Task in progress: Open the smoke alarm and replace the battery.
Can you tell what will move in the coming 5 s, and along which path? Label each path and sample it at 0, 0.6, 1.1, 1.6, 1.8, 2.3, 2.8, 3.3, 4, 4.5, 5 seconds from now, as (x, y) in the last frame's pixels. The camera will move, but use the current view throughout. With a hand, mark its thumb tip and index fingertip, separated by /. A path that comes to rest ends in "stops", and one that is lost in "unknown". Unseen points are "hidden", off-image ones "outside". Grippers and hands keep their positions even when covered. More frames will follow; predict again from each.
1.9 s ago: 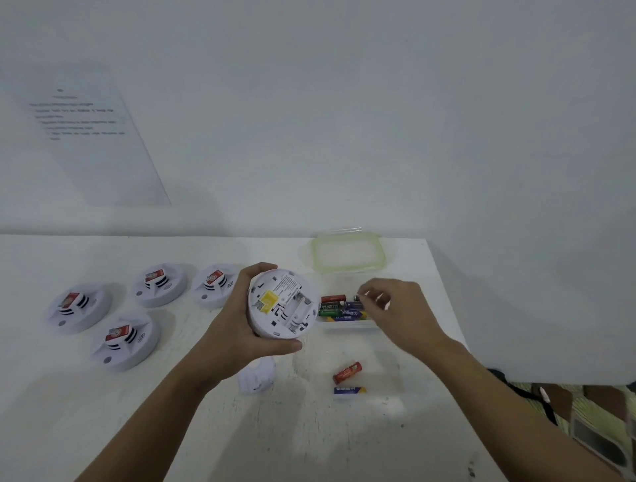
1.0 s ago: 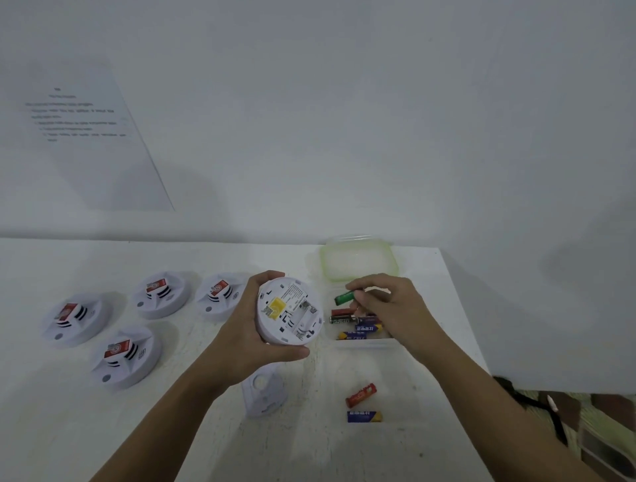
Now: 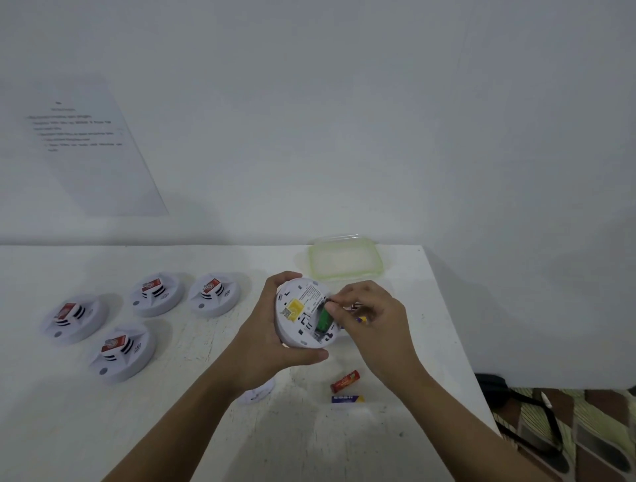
white round smoke alarm: (306, 313) (301, 308) (274, 301) (274, 297) (273, 296) (277, 295) (298, 320) (300, 314) (300, 310) (304, 311) (198, 322)
green battery: (324, 319) (316, 321) (288, 310) (286, 303) (283, 302) (290, 301) (311, 333) (315, 326) (314, 330) (313, 334) (210, 331)
black battery: (329, 312) (329, 312) (329, 312) (323, 317) (321, 314) (333, 285) (334, 313) (311, 314) (310, 318) (315, 318) (208, 326)
left hand: (325, 354)/(305, 283) (318, 347)/(299, 277) (293, 340)/(271, 271) (290, 332)/(273, 269) (289, 331)/(271, 268) (293, 333)/(275, 267) (315, 361)/(300, 292) (316, 352)/(303, 284) (314, 351)/(306, 279) (317, 352)/(310, 279) (215, 366)/(199, 290)
right hand: (330, 306)/(329, 302) (326, 307)/(324, 314) (346, 297)/(340, 299) (328, 317)/(322, 309) (326, 312)/(322, 310) (337, 279)/(327, 266) (330, 305)/(323, 302) (322, 303)/(312, 306) (305, 323)/(304, 306) (304, 329)/(323, 288) (260, 318)/(268, 320)

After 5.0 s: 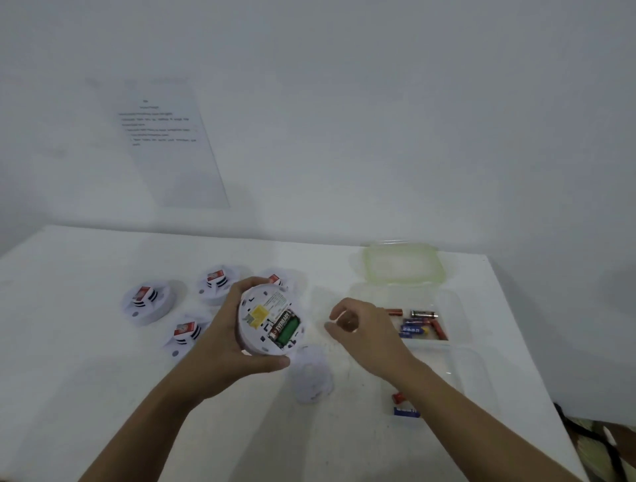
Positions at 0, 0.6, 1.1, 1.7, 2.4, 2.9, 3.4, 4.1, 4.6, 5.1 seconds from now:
white round smoke alarm: (271, 319) (244, 321) (253, 313) (283, 314) (296, 306) (299, 304) (308, 300) (301, 308) (314, 304) (303, 308)
white smoke alarm back plate: (311, 374) (304, 371) (310, 331) (294, 299) (306, 293) (304, 300) (313, 298) (307, 306) (330, 300) hidden
green battery: (288, 331) (259, 333) (268, 324) (297, 331) hidden hidden hidden hidden hidden hidden
black battery: (281, 324) (251, 326) (259, 318) (290, 323) hidden hidden hidden hidden hidden hidden
left hand: (287, 364)/(273, 288) (256, 365)/(248, 289) (267, 354)/(255, 282) (303, 351)/(291, 281) (314, 344)/(303, 268) (314, 344)/(308, 272) (326, 339)/(319, 266) (324, 350)/(309, 271) (326, 345)/(313, 275) (304, 345)/(290, 283)
right hand: (325, 319)/(332, 322) (300, 380)/(313, 355) (305, 337)/(310, 306) (292, 307)/(290, 286) (296, 307)/(295, 281) (290, 310)/(300, 280) (296, 291)/(314, 277) (294, 295)/(308, 282) (321, 278)/(322, 277) (331, 299)/(318, 279)

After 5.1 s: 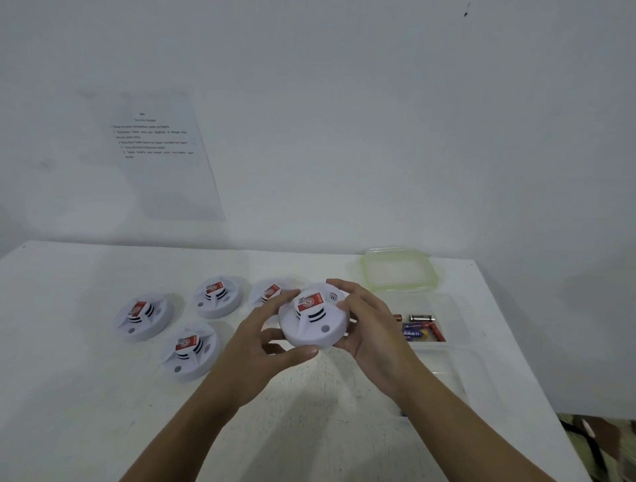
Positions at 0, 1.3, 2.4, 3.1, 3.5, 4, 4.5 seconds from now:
white round smoke alarm: (314, 315) (296, 357) (292, 348) stops
left hand: (319, 352)/(301, 291) (285, 381)/(284, 335) (280, 371)/(279, 325) (280, 368)/(276, 320) (278, 369)/(276, 321) (280, 368)/(277, 320) (281, 366)/(280, 318)
right hand: (340, 306)/(327, 287) (279, 396)/(292, 338) (288, 371)/(293, 325) (286, 371)/(292, 326) (286, 372)/(293, 326) (286, 368)/(292, 325) (288, 366)/(294, 324)

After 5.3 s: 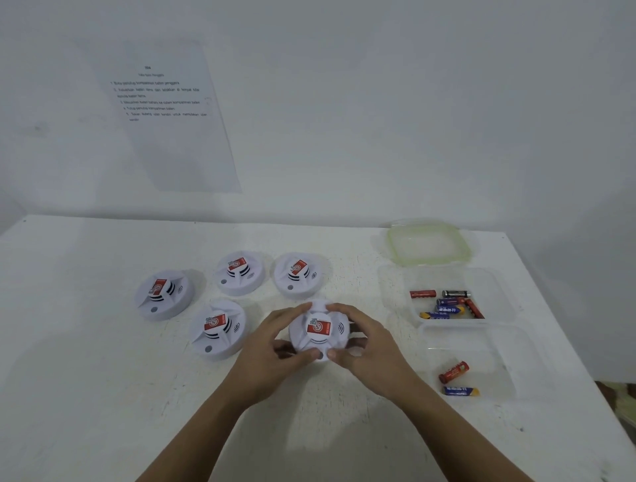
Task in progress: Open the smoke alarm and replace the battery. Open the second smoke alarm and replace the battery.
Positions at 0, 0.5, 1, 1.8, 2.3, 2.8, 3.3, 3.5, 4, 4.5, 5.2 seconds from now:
white round smoke alarm: (298, 274) (298, 274) (298, 274) (306, 267) (357, 241) (377, 287) (410, 304) (413, 305) (408, 303) (401, 292) (393, 301)
white smoke alarm back plate: hidden hidden hidden hidden hidden (385, 282) (413, 297) (415, 301) (411, 301) (405, 290) (399, 298)
left hand: (319, 350)/(311, 304) (313, 345)/(303, 309) (313, 342)/(310, 305) (311, 286)/(307, 246) (357, 253)/(344, 225) (384, 318)/(367, 251) (403, 339)/(393, 269) (431, 362)/(395, 262) (429, 348)/(410, 265) (423, 332)/(404, 253) (413, 340)/(394, 263)
right hand: (323, 351)/(327, 310) (320, 346)/(325, 307) (322, 326)/(322, 300) (315, 286)/(318, 257) (363, 231)/(362, 209) (385, 284)/(377, 260) (407, 320)/(415, 280) (410, 320)/(422, 272) (402, 306)/(418, 274) (396, 296)/(408, 266) (392, 305)/(398, 275)

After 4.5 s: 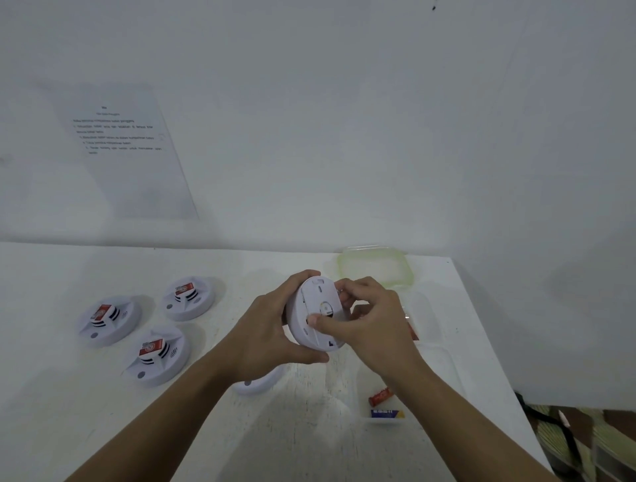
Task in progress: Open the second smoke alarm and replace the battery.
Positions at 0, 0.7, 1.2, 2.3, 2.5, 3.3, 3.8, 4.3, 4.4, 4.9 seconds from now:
white round smoke alarm: (316, 314) (309, 323) (286, 343) (254, 359) (272, 339) (344, 322) (350, 321) (349, 323) (349, 318) (346, 328)
white smoke alarm back plate: (322, 312) (316, 320) (311, 316) (304, 412) stops
red battery: hidden hidden (295, 361) (263, 376) (283, 358) (360, 336) (358, 340) (363, 337) (364, 334) (394, 341)
red battery: hidden hidden (294, 350) (261, 365) (281, 346) (353, 327) (353, 330) (357, 328) (357, 324) (352, 333)
left hand: (332, 352)/(322, 277) (324, 361)/(314, 287) (300, 382)/(288, 305) (264, 403)/(254, 326) (283, 387)/(272, 305) (366, 362)/(346, 284) (370, 360)/(350, 285) (371, 363)/(345, 289) (372, 359)/(343, 285) (364, 369)/(340, 297)
right hand: (310, 318)/(328, 289) (302, 327)/(317, 298) (303, 328)/(311, 306) (311, 345)/(301, 337) (311, 340)/(308, 331) (348, 346)/(363, 331) (362, 330)/(374, 329) (365, 328)/(378, 327) (367, 323)/(380, 324) (395, 338)/(402, 329)

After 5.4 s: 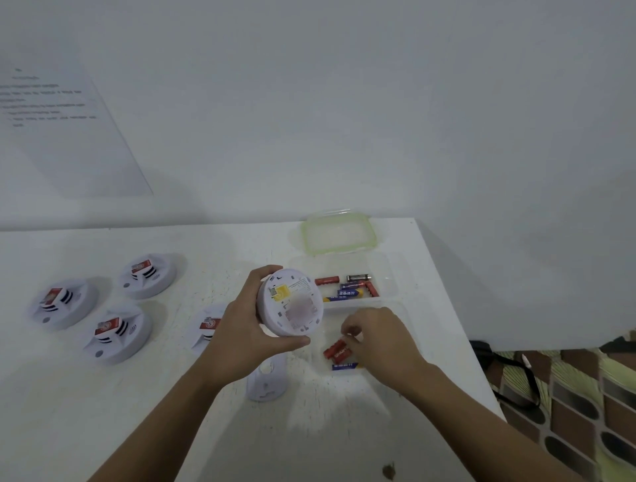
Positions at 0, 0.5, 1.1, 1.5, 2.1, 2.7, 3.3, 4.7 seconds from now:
white round smoke alarm: (291, 304) (296, 289) (304, 295) (311, 299) (312, 298) (307, 287) (284, 299) (270, 271)
red battery: hidden hidden (313, 300) (322, 305) (326, 308) (326, 293) (332, 334) (328, 332)
left hand: (309, 342)/(287, 274) (319, 329)/(292, 258) (329, 332)/(299, 266) (333, 335)/(311, 270) (333, 339)/(314, 271) (325, 326)/(306, 254) (301, 340)/(279, 269) (286, 308)/(266, 247)
right hand: (342, 329)/(338, 330) (315, 301)/(318, 290) (308, 312)/(319, 293) (318, 315)/(322, 304) (327, 308)/(323, 303) (334, 284)/(326, 283) (340, 322)/(335, 323) (328, 283)/(324, 278)

